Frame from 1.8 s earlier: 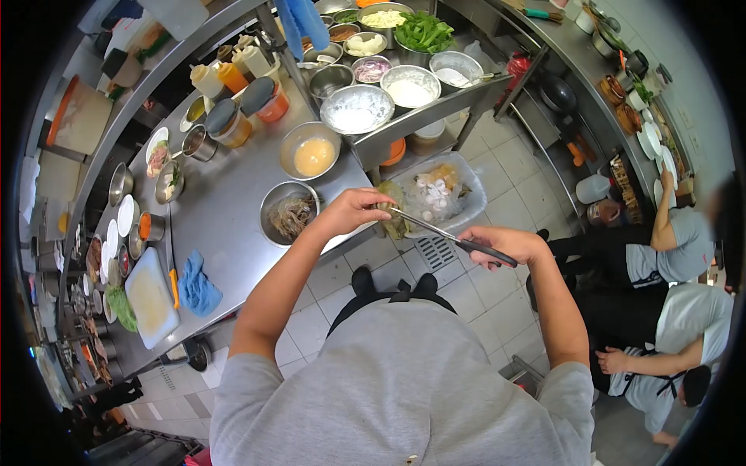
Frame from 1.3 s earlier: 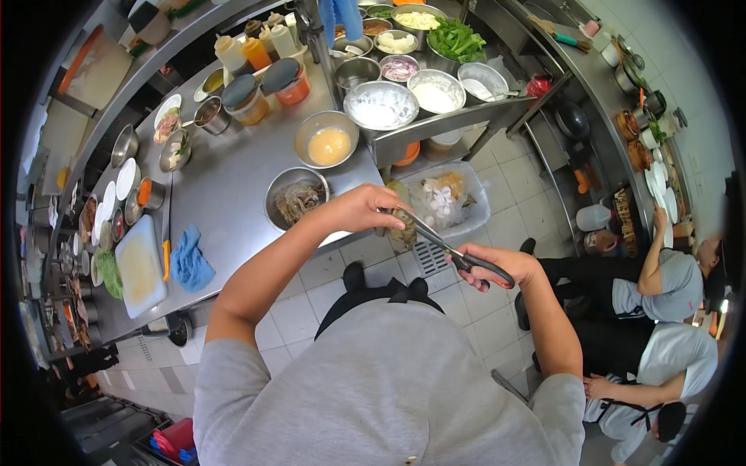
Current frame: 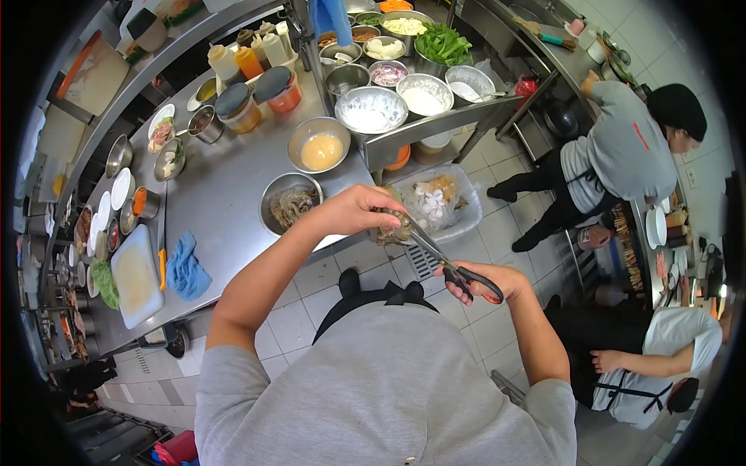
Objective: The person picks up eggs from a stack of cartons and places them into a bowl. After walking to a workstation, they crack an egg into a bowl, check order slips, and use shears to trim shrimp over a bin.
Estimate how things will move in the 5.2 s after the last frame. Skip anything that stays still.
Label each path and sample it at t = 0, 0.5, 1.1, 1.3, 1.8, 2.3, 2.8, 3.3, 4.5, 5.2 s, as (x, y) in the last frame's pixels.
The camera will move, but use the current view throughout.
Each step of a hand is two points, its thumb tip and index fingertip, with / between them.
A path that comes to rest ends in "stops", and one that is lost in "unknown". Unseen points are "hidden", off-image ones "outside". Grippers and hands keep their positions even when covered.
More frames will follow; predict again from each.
black-handled kitchen shears: (445, 262) (444, 265) (443, 268) (441, 267) (441, 263) (441, 263) (435, 262) (452, 235) (435, 198) (411, 245)
raw grey shrimp: (396, 225) (397, 234) (390, 225) (390, 231) (389, 225) (395, 233) (391, 240) (413, 233) (419, 207) (368, 197)
left hand: (396, 225)/(405, 217) (399, 234)/(409, 226) (387, 222)/(398, 214) (390, 229)/(399, 223) (390, 219)/(401, 212) (399, 232)/(407, 226) (397, 238)/(405, 230) (411, 226)/(417, 223) (417, 211)/(422, 212) (378, 201)/(371, 191)
right hand: (467, 297)/(437, 273) (461, 300)/(439, 278) (461, 307)/(435, 278) (464, 306)/(432, 280) (463, 302)/(434, 274) (461, 304)/(432, 274) (450, 297)/(434, 279) (435, 249)/(441, 217) (417, 216)/(428, 196) (420, 273)/(420, 247)

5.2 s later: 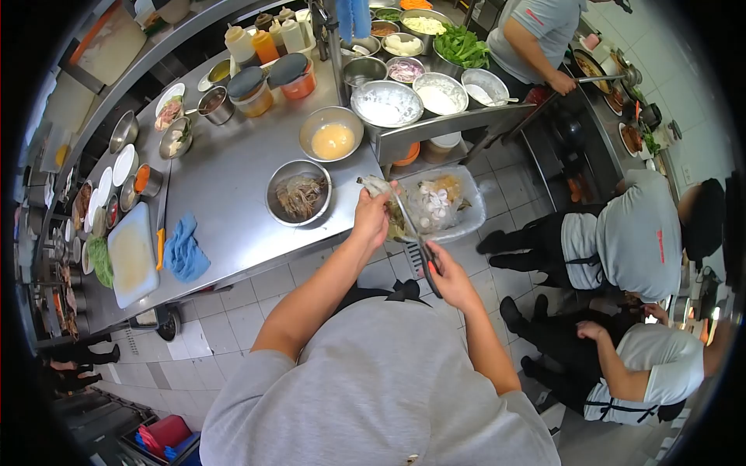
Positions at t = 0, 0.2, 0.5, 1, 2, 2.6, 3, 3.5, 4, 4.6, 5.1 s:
black-handled kitchen shears: (418, 240) (420, 242) (422, 240) (416, 239) (428, 190) (442, 192) (469, 188) (461, 218) (465, 224) (454, 234) (464, 206)
raw grey shrimp: (379, 189) (381, 188) (380, 189) (373, 189) (406, 210) (415, 215) (399, 214) (293, 179) (303, 179) hidden hidden
raw grey shrimp: hidden hidden hidden hidden hidden hidden hidden hidden hidden (291, 178) (426, 220)
left hand: (388, 193)/(382, 183) (393, 190)/(383, 180) (394, 190)/(384, 178) (384, 190)/(377, 179) (418, 214)/(413, 197) (417, 220)/(415, 200) (408, 217)/(410, 207) (284, 179)/(287, 172) (303, 199)/(293, 181) (296, 181)/(288, 172) (419, 235)/(429, 212)
right hand: (425, 268)/(426, 242) (426, 272)/(430, 248) (428, 268)/(434, 243) (425, 269)/(429, 242) (430, 218)/(440, 191) (432, 220)/(443, 195) (464, 212)/(477, 192) (459, 239)/(463, 226) (462, 246)/(466, 234) (445, 252)/(453, 238) (444, 214)/(454, 204)

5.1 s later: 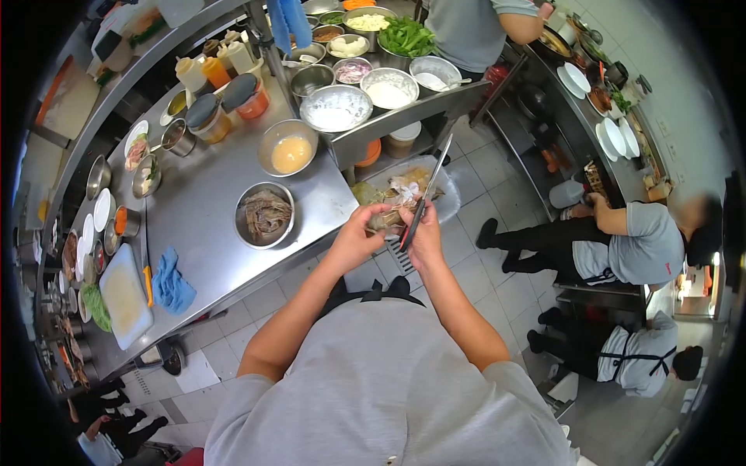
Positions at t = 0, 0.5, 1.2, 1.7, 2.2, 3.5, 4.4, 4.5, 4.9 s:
black-handled kitchen shears: (424, 197) (452, 207) (440, 233) (445, 229) (432, 234) (425, 243) (413, 243) (412, 245) (426, 247)
raw grey shrimp: (387, 218) (381, 208) (386, 209) (374, 205) (375, 217) (378, 227) (376, 217) stops
left hand: (382, 234)/(388, 209) (385, 213)/(384, 207) (384, 219)/(377, 208) (372, 213)/(370, 198) (376, 225)/(378, 214) (381, 233)/(382, 225) (380, 210)/(375, 205) (378, 211)/(375, 206) (382, 223)/(372, 208)
right hand: (404, 208)/(414, 197) (434, 224)/(440, 214) (457, 256)/(458, 232) (444, 258)/(454, 227) (440, 259)/(444, 230) (433, 265)/(434, 246) (413, 272)/(425, 242) (411, 273)/(422, 245) (424, 274)/(436, 257)

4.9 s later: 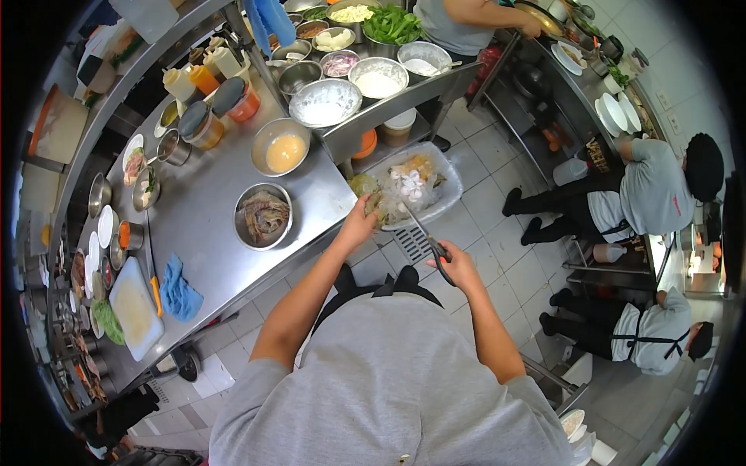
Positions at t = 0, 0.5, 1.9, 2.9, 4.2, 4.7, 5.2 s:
black-handled kitchen shears: (428, 235) (431, 234) (421, 251) (430, 256) (424, 253) (417, 255) (414, 254)
raw grey shrimp: (373, 204) (366, 205) (369, 235) (366, 219) (362, 219) (366, 230) (369, 235)
left hand: (381, 214)/(371, 200) (361, 211)/(360, 199) (366, 244)/(378, 228) (363, 223)/(372, 211) (361, 225)/(370, 215) (365, 234)/(374, 224) (370, 242)/(381, 232)
right hand: (427, 264)/(439, 246) (437, 264)/(448, 232) (439, 275)/(423, 261) (456, 290)/(425, 267) (443, 292)/(419, 264) (445, 290)/(414, 268) (436, 290)/(414, 265)

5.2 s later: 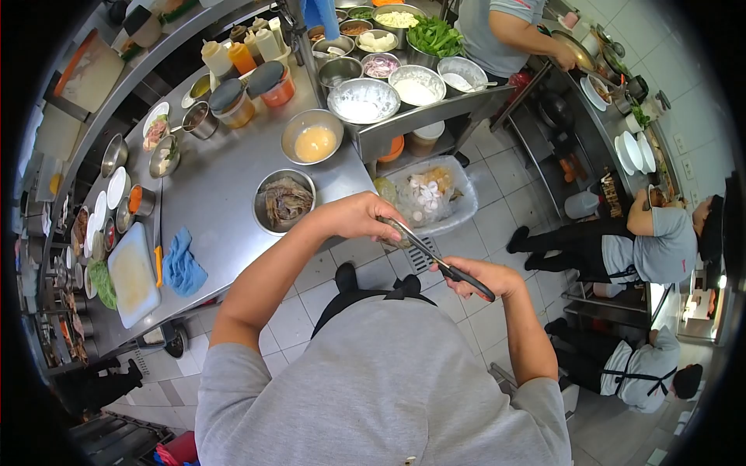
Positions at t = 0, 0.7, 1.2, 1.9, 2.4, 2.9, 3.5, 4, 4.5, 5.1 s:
black-handled kitchen shears: (436, 259) (445, 258) (438, 257) (440, 255) (438, 209) (442, 196) (436, 190) (463, 184) stops
raw grey shrimp: (397, 234) (395, 220) (398, 234) (396, 233) (416, 223) (426, 201) (418, 200) (439, 197) stops
left hand: (398, 241)/(408, 232) (396, 224)/(406, 215) (400, 237)/(408, 229) (400, 240)/(409, 232) (412, 217)/(420, 214) (411, 204)/(410, 200) (417, 212)/(420, 212) (375, 207)/(367, 176) (373, 195)/(373, 186) (398, 211)/(398, 201)
right hand: (452, 296)/(433, 270) (461, 298)/(440, 269) (455, 295)/(434, 268) (451, 286)/(440, 268) (427, 237)/(435, 206) (422, 217)/(438, 195) (420, 211)/(434, 191) (442, 203)/(456, 183) stops

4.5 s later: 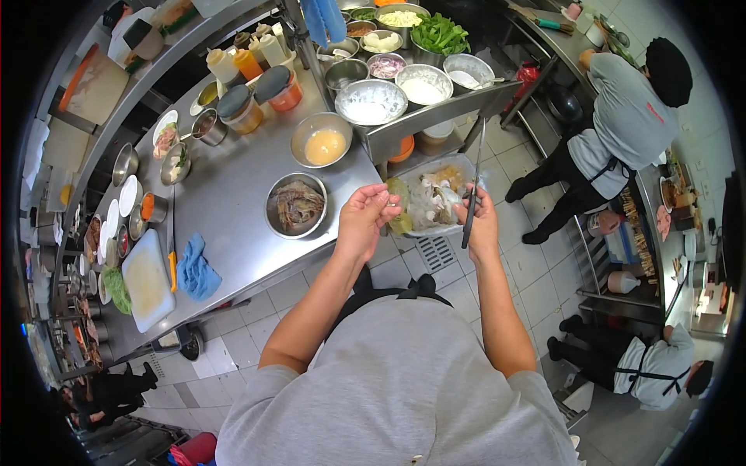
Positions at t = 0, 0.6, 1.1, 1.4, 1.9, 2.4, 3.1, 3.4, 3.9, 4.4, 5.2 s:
black-handled kitchen shears: (476, 186) (471, 188) (442, 185) (448, 184) (430, 240) (442, 203) (422, 235) (435, 224) (421, 172) (441, 174) (478, 220)
raw grey shrimp: (451, 202) (448, 201) (429, 213) (410, 203) (387, 191) (386, 198) (370, 193) (371, 193) (392, 207) (385, 208) (285, 203)
left hand: (383, 197)/(383, 188) (409, 212)/(408, 201) (426, 217)/(432, 214) (410, 197)/(414, 194) (393, 187)/(390, 184) (399, 193)/(394, 188) (384, 186)/(378, 180) (383, 188)/(376, 182) (410, 204)/(410, 195) (389, 200)/(390, 193) (279, 207)/(283, 203)
right hand: (452, 206)/(467, 185) (451, 207)/(464, 185) (432, 209)/(439, 185) (438, 212)/(449, 185) (440, 269)/(443, 245) (444, 236)/(454, 209) (431, 259)/(432, 234) (439, 252)/(443, 226) (426, 206)/(434, 174) (437, 205)/(445, 174) (469, 242)/(481, 220)

